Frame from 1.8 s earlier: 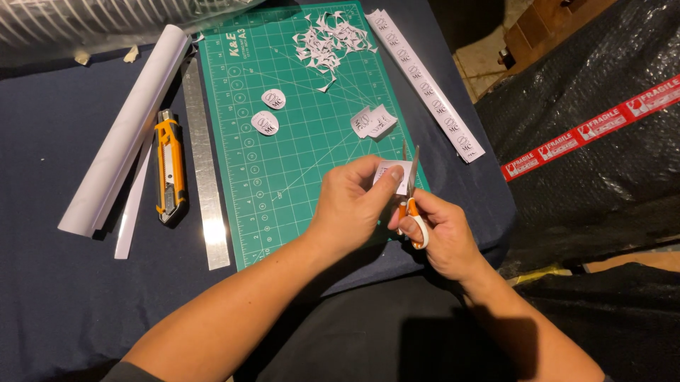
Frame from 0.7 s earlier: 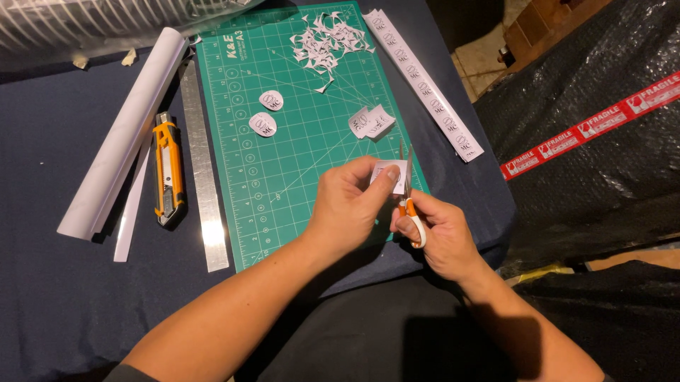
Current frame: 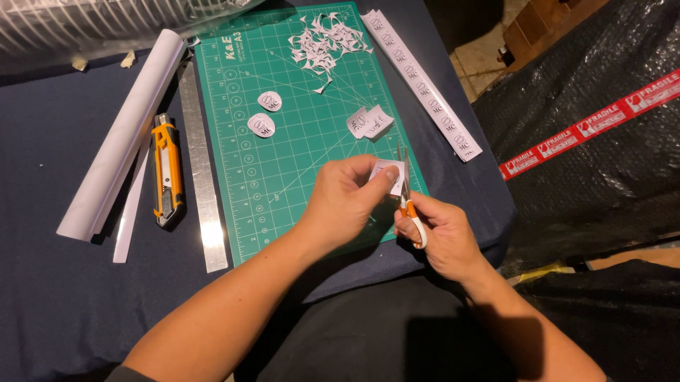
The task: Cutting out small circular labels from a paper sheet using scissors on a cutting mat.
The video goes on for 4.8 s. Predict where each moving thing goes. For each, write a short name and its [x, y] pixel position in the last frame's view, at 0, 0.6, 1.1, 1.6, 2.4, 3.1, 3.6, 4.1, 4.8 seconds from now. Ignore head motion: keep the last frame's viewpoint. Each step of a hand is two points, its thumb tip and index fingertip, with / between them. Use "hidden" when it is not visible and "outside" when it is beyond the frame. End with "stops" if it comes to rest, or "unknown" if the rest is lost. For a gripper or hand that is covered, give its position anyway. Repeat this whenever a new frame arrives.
small white printed paper label: [389, 176] [387, 178] [385, 178] [384, 178] [380, 180] [378, 181] [379, 164] [384, 173] [383, 174]

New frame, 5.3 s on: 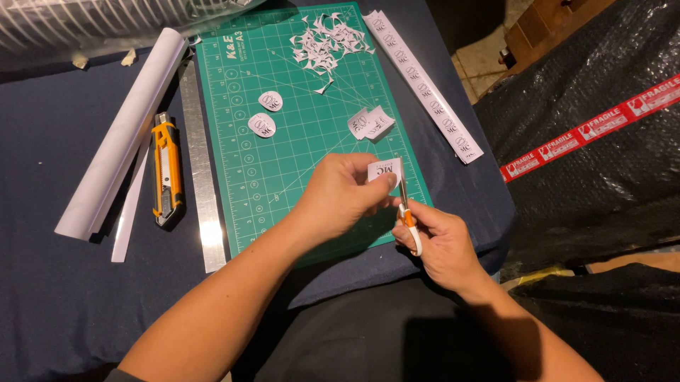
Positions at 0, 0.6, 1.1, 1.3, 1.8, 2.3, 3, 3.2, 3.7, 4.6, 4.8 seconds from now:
left hand: [392, 182]/[394, 189] [394, 181]/[392, 196] [392, 184]/[392, 197] [391, 186]/[391, 197] [388, 186]/[387, 195] [392, 187]/[392, 197] [399, 185]/[398, 195] [396, 185]/[396, 195] [385, 192]/[385, 202] [386, 186]/[388, 196] [388, 188]/[390, 196]

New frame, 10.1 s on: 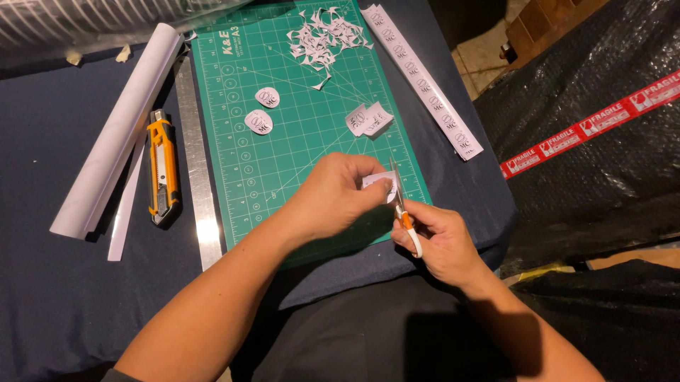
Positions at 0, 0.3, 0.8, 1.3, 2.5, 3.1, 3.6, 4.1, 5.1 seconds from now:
small white printed paper label: [380, 186] [379, 188] [379, 186] [381, 183] [383, 171] [383, 172] [382, 173] [382, 178] [379, 171]

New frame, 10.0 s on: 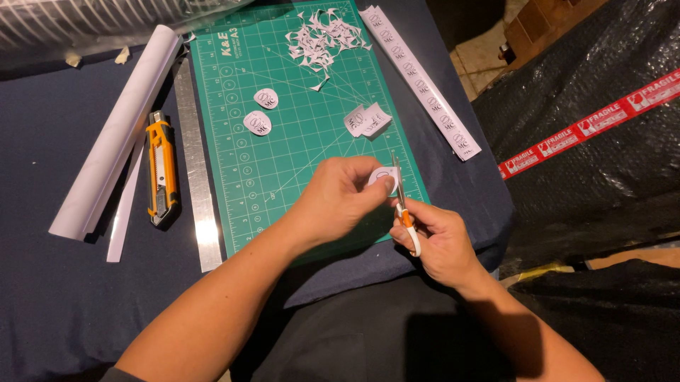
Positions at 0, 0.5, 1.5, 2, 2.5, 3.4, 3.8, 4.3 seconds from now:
orange and white scissors: [404, 209] [402, 211] [400, 215] [401, 219] [401, 218] [399, 220] stops
small white printed paper label: [384, 180] [381, 183] [379, 189] [379, 194] [379, 193] [376, 197] [374, 200] [369, 203]
left hand: [390, 183]/[392, 194] [386, 186]/[387, 197] [385, 195]/[382, 206] [385, 200]/[382, 211] [384, 197]/[381, 210] [386, 201]/[376, 215] [381, 206]/[373, 218] [374, 208]/[361, 220]
right hand: [391, 229]/[390, 201] [390, 231]/[390, 203] [389, 236]/[387, 208] [393, 240]/[388, 213] [392, 241]/[385, 215] [392, 243]/[386, 213] [393, 244]/[386, 214] [394, 248]/[386, 219]

